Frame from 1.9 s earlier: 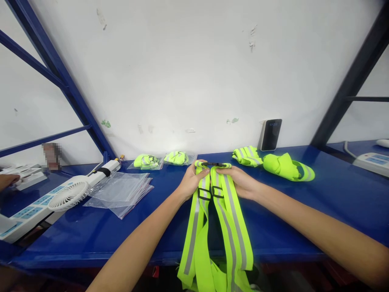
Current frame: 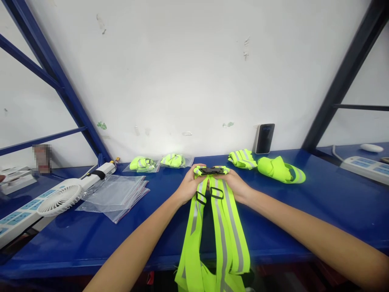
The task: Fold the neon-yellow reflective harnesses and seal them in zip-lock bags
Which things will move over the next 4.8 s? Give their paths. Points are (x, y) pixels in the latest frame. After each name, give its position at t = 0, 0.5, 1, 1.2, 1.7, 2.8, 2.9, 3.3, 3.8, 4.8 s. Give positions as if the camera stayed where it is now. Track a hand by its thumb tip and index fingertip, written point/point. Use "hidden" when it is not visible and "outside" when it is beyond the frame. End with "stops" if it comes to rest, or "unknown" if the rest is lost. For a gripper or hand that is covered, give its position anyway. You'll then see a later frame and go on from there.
neon-yellow reflective harness with black buckles: (212, 224) (213, 224) (213, 225) (212, 224) (212, 224) (214, 222) (214, 221) (217, 223) (215, 222) (221, 222)
left hand: (207, 176)/(206, 167) (207, 171)/(204, 163) (208, 174)/(205, 164) (209, 174)/(207, 168) (205, 172)/(208, 175) (208, 178)/(207, 173) (206, 173)/(208, 173) (210, 170)/(208, 170) (206, 169)/(204, 166) (201, 169)/(199, 158)
right hand: (214, 177)/(213, 169) (212, 178)/(213, 168) (213, 177)/(211, 163) (214, 176)/(211, 168) (213, 173)/(211, 164) (217, 178)/(211, 163) (217, 177)/(212, 162) (215, 171)/(212, 170) (220, 159)/(209, 168) (218, 162)/(219, 163)

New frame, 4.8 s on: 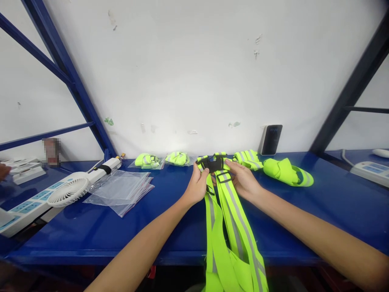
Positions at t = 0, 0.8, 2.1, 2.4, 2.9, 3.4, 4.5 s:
neon-yellow reflective harness with black buckles: (226, 221) (225, 222) (229, 221) (230, 219) (234, 219) (232, 219) (220, 219)
left hand: (207, 167)/(204, 156) (207, 168)/(208, 159) (220, 176)/(221, 176) (221, 174)/(220, 171) (219, 169)/(220, 164) (223, 168)/(221, 174) (216, 169)/(206, 160)
right hand: (224, 161)/(225, 163) (220, 166)/(221, 165) (228, 160)/(228, 163) (229, 160)/(230, 163) (227, 160)/(231, 163) (232, 158)/(233, 165) (219, 168)/(219, 162)

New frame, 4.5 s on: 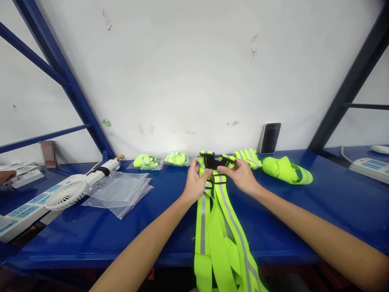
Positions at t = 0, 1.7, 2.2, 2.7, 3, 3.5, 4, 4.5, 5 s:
left hand: (214, 169)/(205, 161) (216, 172)/(212, 169) (217, 170)/(206, 161) (213, 167)/(210, 161) (214, 169)/(216, 164) (214, 171)/(211, 160) (225, 177)/(223, 176) (225, 185)/(222, 178) (219, 176)/(211, 162)
right hand: (218, 168)/(218, 162) (222, 167)/(216, 161) (222, 166)/(217, 161) (221, 167)/(215, 163) (222, 169)/(216, 164) (221, 170)/(217, 162) (219, 168)/(217, 159) (222, 167)/(217, 155) (225, 160)/(222, 148)

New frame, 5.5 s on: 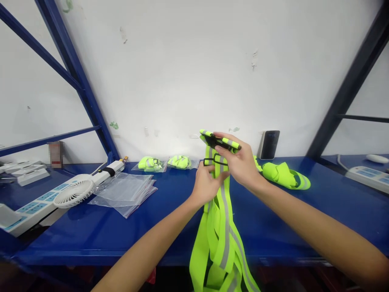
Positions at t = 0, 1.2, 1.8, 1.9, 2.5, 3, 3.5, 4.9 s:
neon-yellow reflective harness with black buckles: (219, 211) (207, 219) (209, 217) (211, 217) (215, 216) (215, 218) (217, 223) (235, 218)
left hand: (228, 172)/(219, 177) (228, 188)/(225, 184) (224, 181)/(220, 178) (224, 181)/(220, 178) (222, 178)/(219, 174) (223, 179)/(221, 176) (214, 169)/(218, 175) (218, 179)/(214, 171)
right hand: (216, 146)/(212, 135) (227, 183)/(216, 175) (219, 176)/(221, 168) (219, 175)/(221, 165) (220, 172)/(221, 164) (221, 175)/(218, 161) (221, 179)/(213, 170) (222, 179)/(220, 166)

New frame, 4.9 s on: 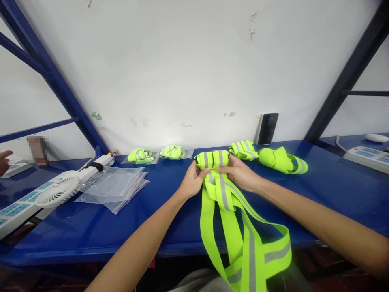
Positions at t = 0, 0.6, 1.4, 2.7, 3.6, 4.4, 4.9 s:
neon-yellow reflective harness with black buckles: (230, 208) (237, 196) (231, 172) (232, 175) (232, 168) (234, 161) (229, 162)
left hand: (212, 169)/(208, 160) (226, 190)/(230, 175) (222, 180)/(212, 179) (220, 178)/(223, 179) (216, 184)/(219, 163) (210, 183)/(211, 188) (210, 190)/(214, 189)
right hand: (215, 168)/(214, 154) (222, 154)/(223, 151) (231, 146)/(233, 141) (228, 148)/(230, 142) (245, 139)/(250, 134) (247, 137)/(254, 133) (245, 138)/(251, 130)

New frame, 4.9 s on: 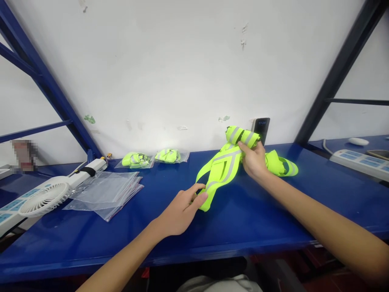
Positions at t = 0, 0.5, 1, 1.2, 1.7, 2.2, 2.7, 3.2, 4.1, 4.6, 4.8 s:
neon-yellow reflective harness with black buckles: (224, 166) (201, 176) (171, 187) (176, 192) (212, 197) (210, 173) (221, 156) (210, 161) (211, 164) (209, 160) (208, 160)
left hand: (205, 195)/(209, 193) (166, 194)/(172, 185) (130, 177)/(135, 155) (135, 156)/(140, 135) (194, 172)/(199, 171) (186, 152)/(192, 151) (225, 180)/(216, 182) (212, 167)/(208, 156) (212, 167)/(206, 147) (208, 162)/(194, 149) (210, 165)/(208, 157)
right hand: (238, 143)/(244, 135) (223, 160)/(220, 151) (215, 192)/(195, 181) (213, 198)/(194, 182) (234, 166)/(220, 174) (221, 162)/(224, 161) (230, 151)/(234, 153) (216, 160)/(220, 158) (218, 166)/(211, 160) (215, 165)/(213, 156) (215, 168)/(211, 159)

